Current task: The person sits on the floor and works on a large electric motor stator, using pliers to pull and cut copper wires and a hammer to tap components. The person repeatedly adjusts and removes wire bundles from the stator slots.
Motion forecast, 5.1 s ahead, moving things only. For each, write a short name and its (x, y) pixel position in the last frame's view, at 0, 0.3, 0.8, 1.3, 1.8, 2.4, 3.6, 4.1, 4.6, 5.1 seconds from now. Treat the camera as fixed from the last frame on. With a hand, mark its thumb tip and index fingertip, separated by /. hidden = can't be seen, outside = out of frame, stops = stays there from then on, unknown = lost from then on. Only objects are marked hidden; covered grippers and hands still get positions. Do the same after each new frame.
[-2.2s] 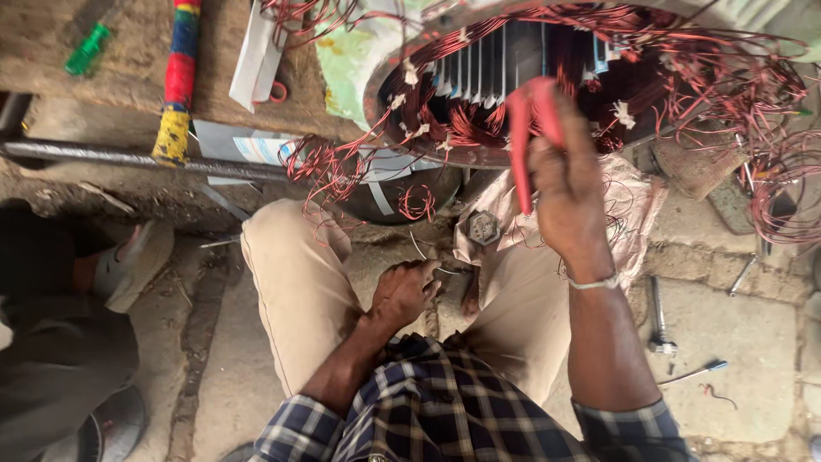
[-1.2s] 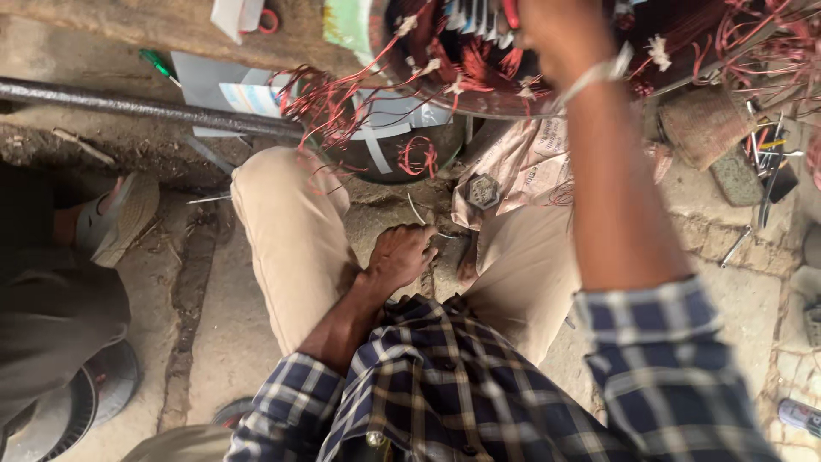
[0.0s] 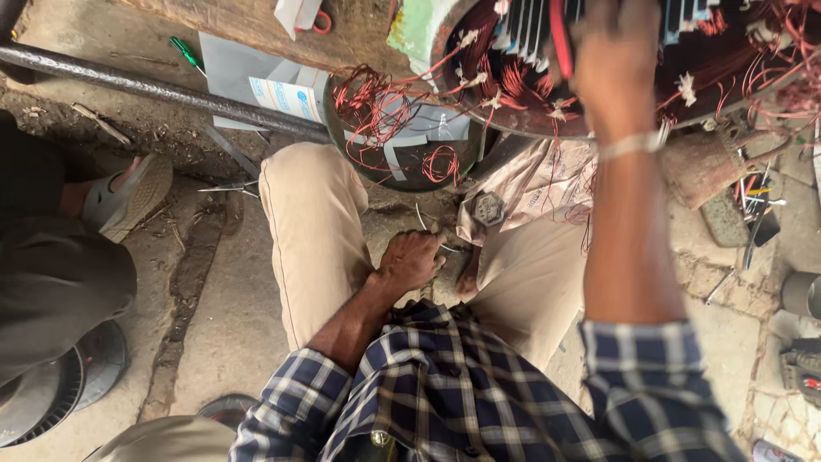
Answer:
red-handled pliers: (563, 26) (551, 60) (592, 77) (522, 180) (612, 265) (687, 227) hidden (604, 141) (604, 141) hidden
hammer with gray metal handle: hidden hidden hidden hidden hidden (487, 345) (487, 345) (487, 345) (490, 350) (519, 372)
left hand: (446, 261)/(440, 242) (443, 261)/(440, 242) (439, 263)/(436, 245) (436, 248)/(436, 230) (556, 126)/(562, 83) (533, 79)/(531, 56) (516, 95)/(515, 75) (512, 121)/(520, 95) (425, 153)/(427, 131) (500, 192)/(494, 178)
right hand: (584, 14)/outside (570, 96)/(564, 68) (595, 116)/(612, 77) (520, 221)/(532, 182) (580, 305)/(605, 284) (655, 249)/(666, 230) (606, 336)/(595, 320) (464, 351)/(457, 353) (472, 332)/(463, 334) (514, 296)/(507, 301)

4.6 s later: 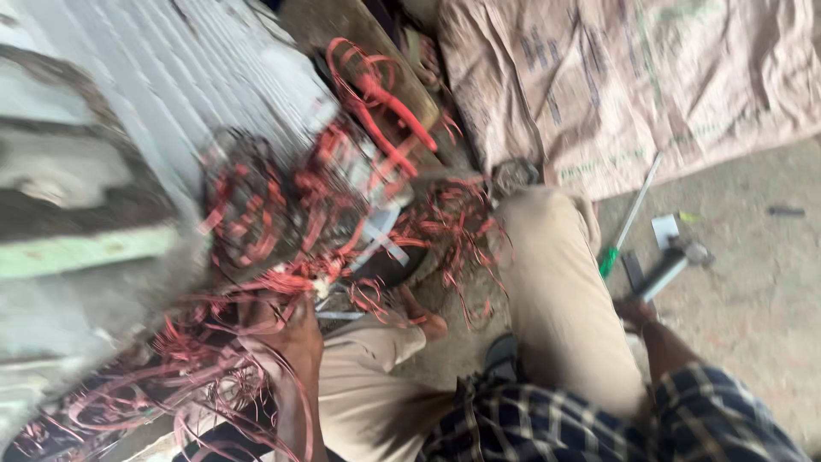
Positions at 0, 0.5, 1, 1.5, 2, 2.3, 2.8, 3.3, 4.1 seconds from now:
hammer with gray metal handle: (665, 273) (685, 313) (728, 180) (689, 108) (643, 149) (664, 131) (660, 126) (614, 151) (580, 187)
rod wrapped in multicolored tape: hidden hidden hidden hidden hidden hidden hidden (142, 372) (180, 290)
left hand: (310, 296)/(293, 285) (384, 246)/(372, 236) (366, 188)/(356, 175) (342, 126)/(323, 113) (315, 166)/(292, 150) (313, 197)/(292, 189) (276, 271)/(242, 256) (173, 382)/(161, 380) (211, 321)/(198, 320)
right hand: (613, 276)/(615, 276) (594, 225)/(598, 232) (651, 140)/(656, 159) (618, 118)/(659, 153) (592, 167)/(597, 198) (608, 160)/(611, 175) (596, 164)/(608, 164) (563, 178)/(567, 174) (535, 205)/(542, 209)

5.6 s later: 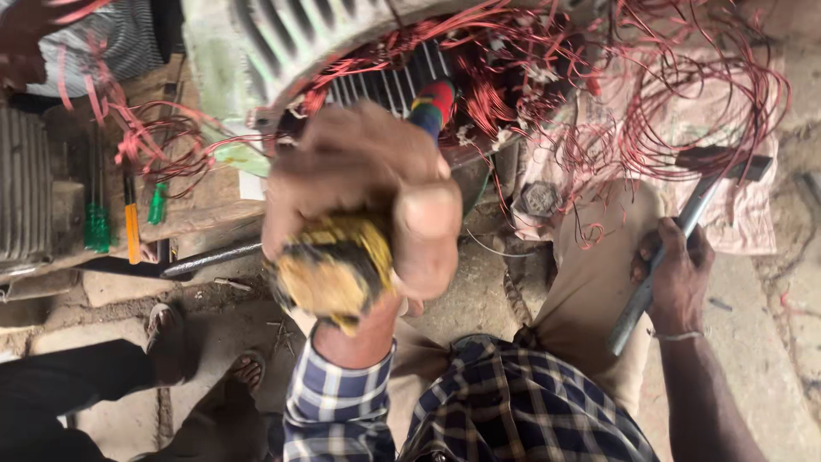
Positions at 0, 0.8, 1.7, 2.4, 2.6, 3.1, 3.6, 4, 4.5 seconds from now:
hammer with gray metal handle: (684, 226) (589, 216) (576, 201) (582, 186) (688, 176) (649, 232) (525, 192) (725, 185) outside
rod wrapped in multicolored tape: (404, 148) (398, 247) (405, 252) (428, 285) (516, 271) (327, 218) (330, 213) (477, 246) (572, 173)
left hand: (410, 244)/(378, 204) (475, 346)/(445, 329) (495, 357)/(460, 339) (555, 425)/(525, 388) (673, 445)/(662, 392) (243, 223)/(285, 225) (221, 191)/(272, 200) (647, 364)/(615, 333) (800, 304)/(770, 256)
right hand: (667, 219)/(662, 226) (589, 223)/(577, 215) (573, 198)/(565, 210) (577, 203)/(568, 204) (688, 184)/(673, 175) (626, 252)/(617, 223) (506, 189)/(509, 182) (730, 208)/(717, 191) outside

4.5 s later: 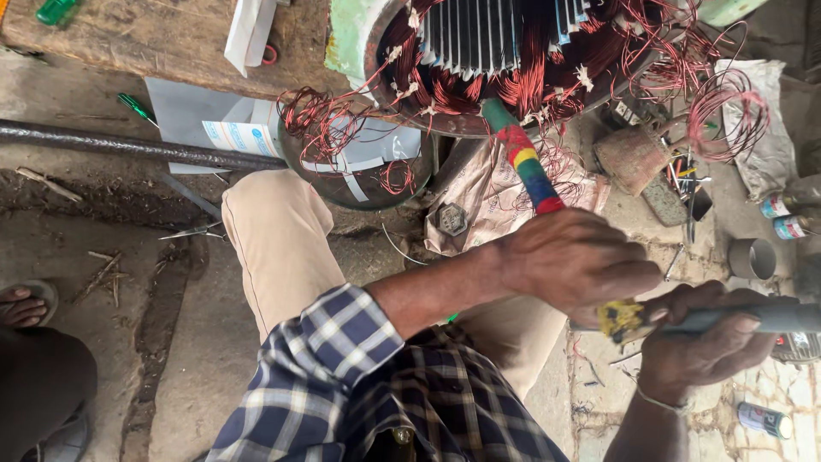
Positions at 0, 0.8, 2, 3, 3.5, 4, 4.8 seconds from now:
hammer with gray metal handle: (763, 318) outside (779, 370) (652, 246) (543, 195) (554, 191) (563, 208)
rod wrapped in multicolored tape: (545, 199) (554, 158) (547, 196) (481, 202) (479, 214) (427, 208) (400, 208)
left hand: (649, 317)/(645, 285) (672, 198)/(649, 195) (620, 280)/(602, 254) (520, 284)/(540, 278) (494, 280)/(538, 285) (428, 289)/(432, 283) (382, 293)/(379, 291)
right hand: (759, 324)/(736, 296) outside/(791, 396) (779, 374)/(752, 339) (639, 252)/(635, 235) (533, 184)/(533, 191) (555, 188)/(540, 177) (524, 171)/(523, 161)

